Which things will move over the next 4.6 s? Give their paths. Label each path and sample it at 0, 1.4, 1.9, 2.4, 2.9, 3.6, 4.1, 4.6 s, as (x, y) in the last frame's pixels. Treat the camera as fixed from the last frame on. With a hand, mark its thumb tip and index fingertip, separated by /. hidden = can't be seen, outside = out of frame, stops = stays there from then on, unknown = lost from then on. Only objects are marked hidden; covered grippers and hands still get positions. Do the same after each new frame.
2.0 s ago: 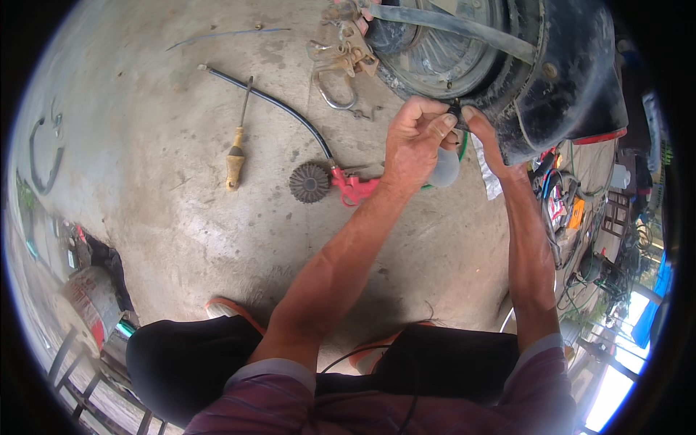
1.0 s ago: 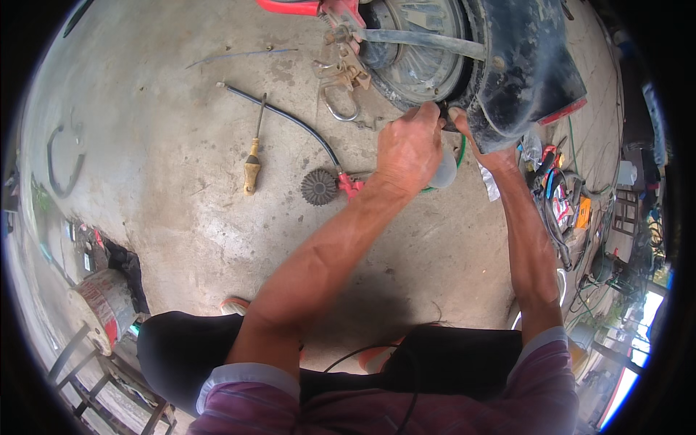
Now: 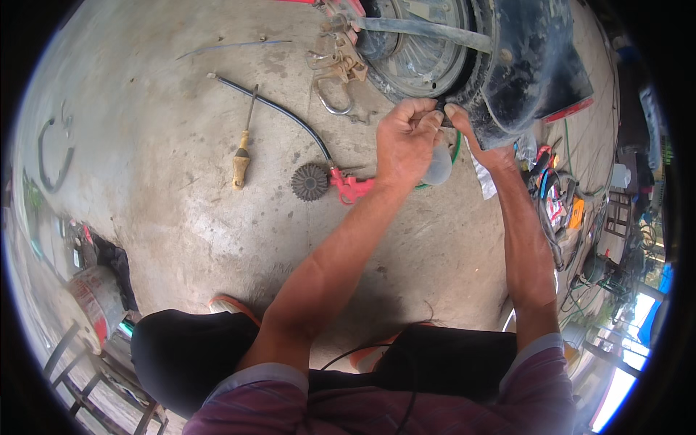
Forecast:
bent brass and rubber tire valve stem: (439, 107) (410, 115) (385, 134) (356, 127) (365, 126) (379, 126) (436, 112) (437, 102)
left hand: (439, 114)/(436, 107) (402, 128)/(397, 131) (366, 135)/(364, 129) (346, 131)/(345, 125) (366, 139)/(361, 133) (381, 139)/(376, 131) (429, 129)/(428, 119) (434, 112)/(428, 106)
right hand: (445, 110)/(454, 100) (445, 108)/(458, 87) (437, 109)/(450, 79) (434, 110)/(444, 83) (433, 110)/(443, 88) (435, 107)/(448, 92) (442, 106)/(451, 90) (440, 109)/(451, 95)

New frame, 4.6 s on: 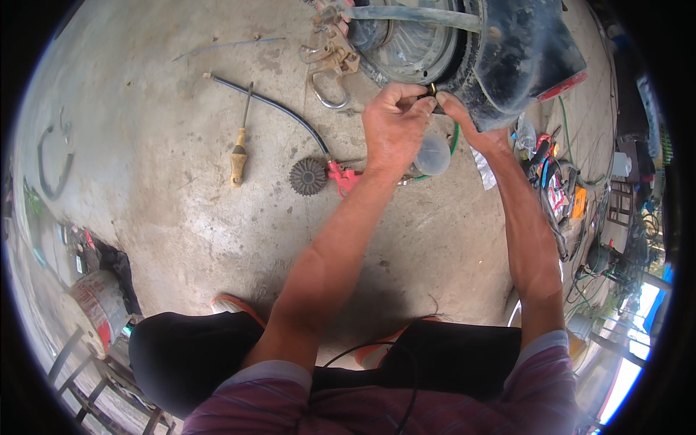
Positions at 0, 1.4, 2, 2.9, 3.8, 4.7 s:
left hand: (430, 101)/(424, 96) (425, 105)/(420, 101) (432, 103)/(425, 99) (433, 102)/(425, 107) (426, 103)/(413, 102) (426, 110)/(405, 84)
right hand: (436, 98)/(447, 84) (442, 102)/(451, 87) (444, 99)/(455, 92) (444, 107)/(451, 91) (449, 104)/(451, 87) (452, 107)/(458, 85)

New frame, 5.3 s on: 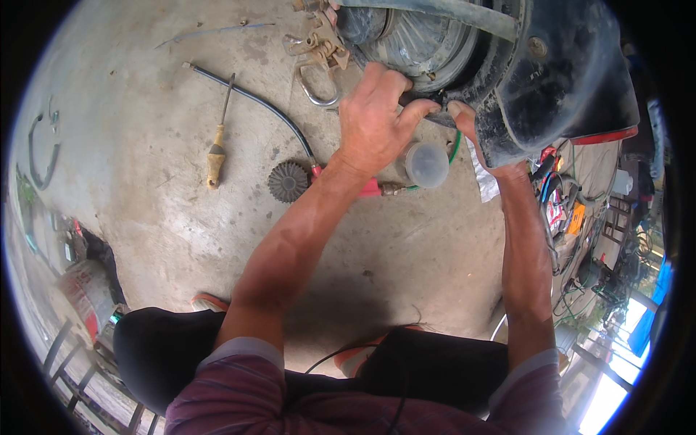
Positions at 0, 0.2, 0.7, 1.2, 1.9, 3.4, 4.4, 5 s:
yellow-handled screwdriver: (220, 135) (220, 135) (220, 135) (220, 135) (220, 135) (220, 135) (218, 125) (359, 150)
left hand: (433, 108)/(404, 92) (430, 108)/(404, 92) (434, 111)/(414, 105) (439, 101)/(433, 109) (406, 114)/(395, 111) (417, 102)/(397, 76) (219, 147)/(211, 139) (349, 174)/(341, 160)
right hand: (457, 110)/(461, 93) (457, 109)/(463, 92) (448, 106)/(465, 101) (451, 103)/(468, 93) (442, 103)/(460, 82) (435, 102)/(451, 85) (436, 100)/(456, 61) (440, 100)/(457, 73)

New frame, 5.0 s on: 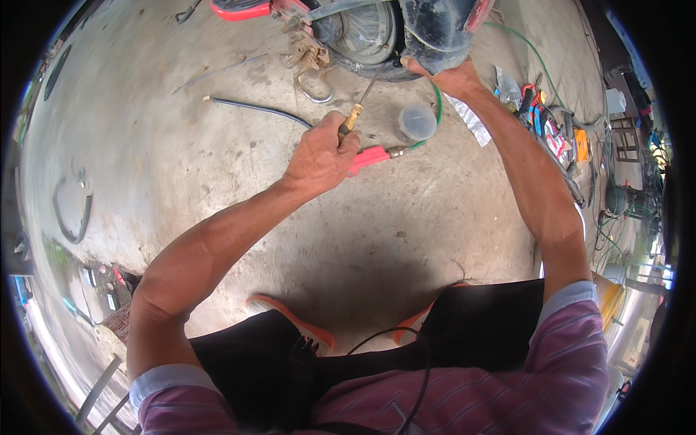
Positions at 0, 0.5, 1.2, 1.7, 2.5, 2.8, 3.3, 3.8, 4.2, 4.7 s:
yellow-handled screwdriver: (353, 114) (351, 101) (360, 105) (362, 109) (350, 104) (346, 99) (342, 97) (340, 105) (346, 106) (350, 108)
left hand: (352, 136)/(344, 130) (355, 128)/(346, 92) (367, 134)/(352, 103) (370, 138)/(356, 114) (353, 133)/(342, 102) (344, 129)/(342, 106) (338, 128)/(342, 109) (336, 122)/(337, 113) (349, 123)/(342, 125) (361, 128)/(351, 132)
right hand: (401, 65)/(408, 44) (398, 67)/(408, 47) (400, 70)/(408, 55) (397, 69)/(407, 46) (398, 72)/(410, 50) (397, 76)/(410, 70) (398, 70)/(411, 60) (403, 67)/(413, 50) stops

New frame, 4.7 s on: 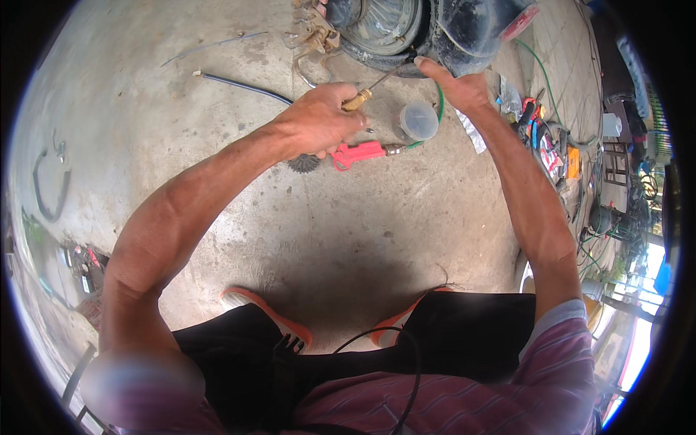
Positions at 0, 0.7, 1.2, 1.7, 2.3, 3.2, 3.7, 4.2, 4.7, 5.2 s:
yellow-handled screwdriver: (360, 99) (366, 99) (358, 90) (351, 86) (359, 90) (357, 91) (340, 66) (334, 51) (334, 76) (356, 100)
left hand: (367, 122)/(354, 124) (366, 120)/(355, 100) (356, 116)/(352, 90) (338, 109)/(342, 84) (350, 116)/(347, 93) (358, 121)/(349, 76) (326, 86)/(346, 48) (312, 71)/(347, 40) (319, 104)/(340, 63) (351, 124)/(360, 83)
right hand: (416, 63)/(427, 45) (412, 67)/(423, 50) (413, 69)/(426, 51) (411, 69)/(424, 51) (405, 66)/(417, 62) (411, 62)/(425, 65) (411, 64)/(426, 51) (414, 66)/(432, 52) (418, 59)/(432, 44) (420, 59)/(430, 46)

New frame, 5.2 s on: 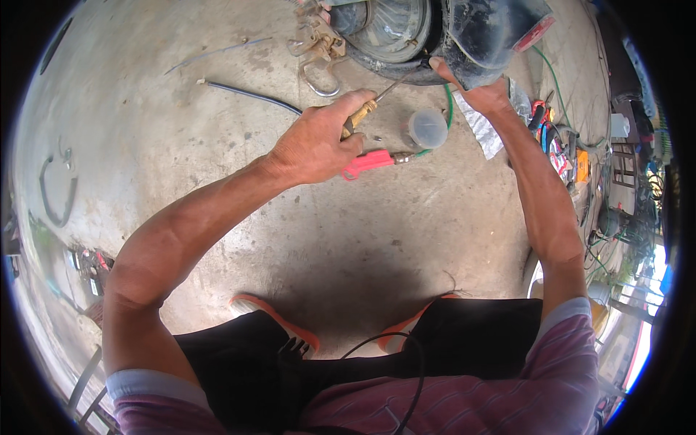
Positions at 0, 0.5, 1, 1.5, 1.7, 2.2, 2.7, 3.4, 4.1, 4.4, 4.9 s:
yellow-handled screwdriver: (363, 111) (362, 103) (370, 101) (373, 108) (377, 111) (386, 114) (355, 100) (374, 116) (387, 137) (401, 146) (387, 123)
left hand: (359, 137)/(368, 93) (348, 123)/(371, 88) (351, 123)/(371, 89) (370, 135)/(370, 96) (375, 139)/(375, 102) (393, 136)/(383, 95) (349, 118)/(369, 77) (380, 141)/(372, 100) (393, 156)/(383, 116) (410, 168)/(400, 127) (396, 147)/(386, 103)
right hand: (429, 67)/(439, 53) (430, 66)/(437, 52) (428, 68)/(439, 54) (421, 70)/(433, 53) (421, 73)/(431, 59) (417, 71)/(426, 64) (418, 76)/(428, 65) (421, 76)/(430, 65) (421, 76)/(429, 64) (420, 80)/(429, 71) (420, 80)/(429, 62)

